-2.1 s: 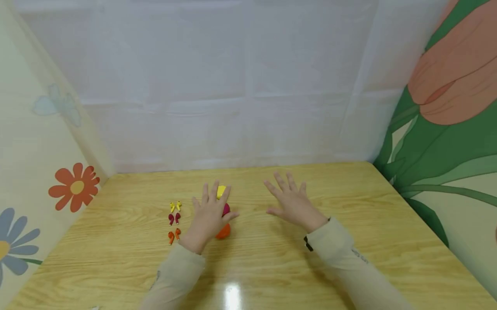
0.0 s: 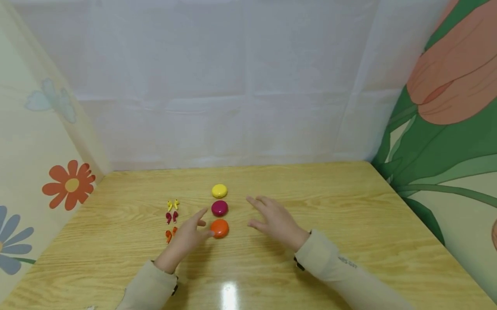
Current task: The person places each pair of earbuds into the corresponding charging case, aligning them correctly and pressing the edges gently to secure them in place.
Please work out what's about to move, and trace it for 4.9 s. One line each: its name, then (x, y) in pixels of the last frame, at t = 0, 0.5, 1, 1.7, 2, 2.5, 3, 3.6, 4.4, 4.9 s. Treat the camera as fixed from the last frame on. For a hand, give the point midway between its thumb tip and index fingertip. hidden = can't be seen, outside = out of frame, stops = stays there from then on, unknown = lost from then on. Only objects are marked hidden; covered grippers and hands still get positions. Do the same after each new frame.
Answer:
orange charging case: (220, 228) (220, 228) (220, 228) (220, 228) (220, 228) (220, 228) (220, 228) (220, 227) (223, 221) (225, 217)
right hand: (251, 212) (247, 213) (244, 217) (237, 223) (234, 225) (229, 227) (227, 228) (227, 227) (229, 222) (231, 223)

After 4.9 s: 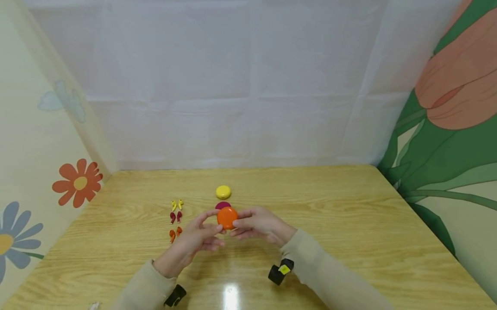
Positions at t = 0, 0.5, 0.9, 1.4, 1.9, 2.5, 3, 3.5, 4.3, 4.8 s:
orange charging case: (228, 218) (230, 213) (232, 212) (233, 210) (235, 209) (235, 208) stops
left hand: (224, 219) (226, 212) (233, 206) (234, 204) (235, 203) (236, 202) (237, 201) (235, 200) (215, 211) (196, 213)
right hand: (234, 224) (237, 220) (239, 218) (238, 218) (234, 217) (234, 215) (235, 216) (235, 216) (237, 214) (238, 212)

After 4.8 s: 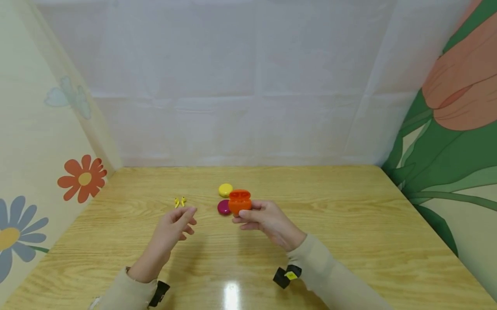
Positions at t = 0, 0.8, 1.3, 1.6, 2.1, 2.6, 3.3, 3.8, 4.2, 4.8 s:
left hand: (198, 211) (181, 211) (180, 215) (179, 222) (173, 229) (174, 235) (174, 240) stops

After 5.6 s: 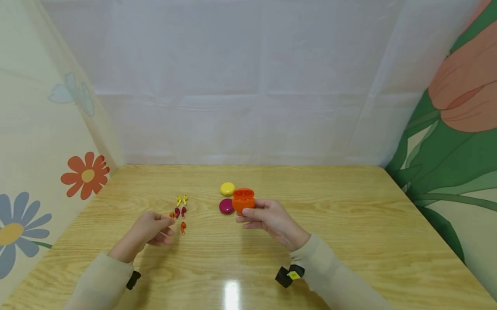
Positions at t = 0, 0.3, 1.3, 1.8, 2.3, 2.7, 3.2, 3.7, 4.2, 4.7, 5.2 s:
orange earbud: (172, 216) (179, 213) (190, 206) (196, 204) (197, 201) (200, 200) (211, 199) (221, 194) (231, 191) (233, 190) (237, 189)
left hand: (175, 225) (181, 222) (193, 217) (195, 217) (198, 213) (203, 211) (215, 209) (226, 205) (234, 201) (236, 200) (240, 198)

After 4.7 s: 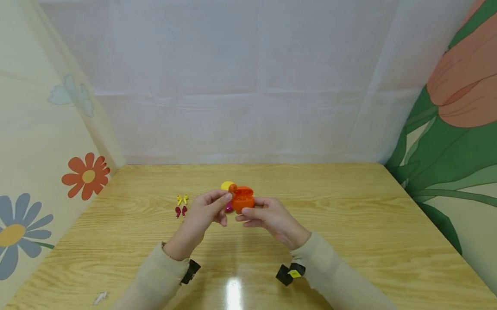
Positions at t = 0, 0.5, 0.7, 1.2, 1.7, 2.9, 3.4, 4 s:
left hand: (236, 198) (240, 196) (242, 196) (243, 195) (243, 197) (246, 198) (240, 197) (213, 202)

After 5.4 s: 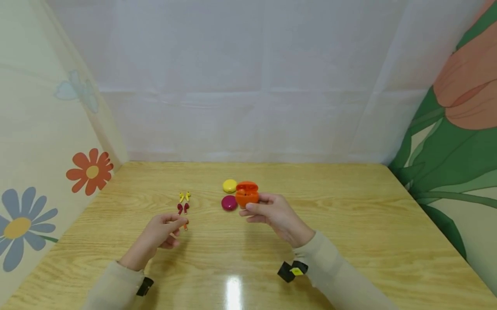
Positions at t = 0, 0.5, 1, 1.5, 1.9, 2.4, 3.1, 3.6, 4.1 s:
orange earbud: (186, 224) (186, 224) (186, 222) (186, 221) (188, 220) (187, 215) (185, 206) (190, 199) (197, 197)
left hand: (189, 224) (188, 229) (188, 231) (192, 232) (191, 233) (191, 227) (190, 216) (199, 210) (202, 209)

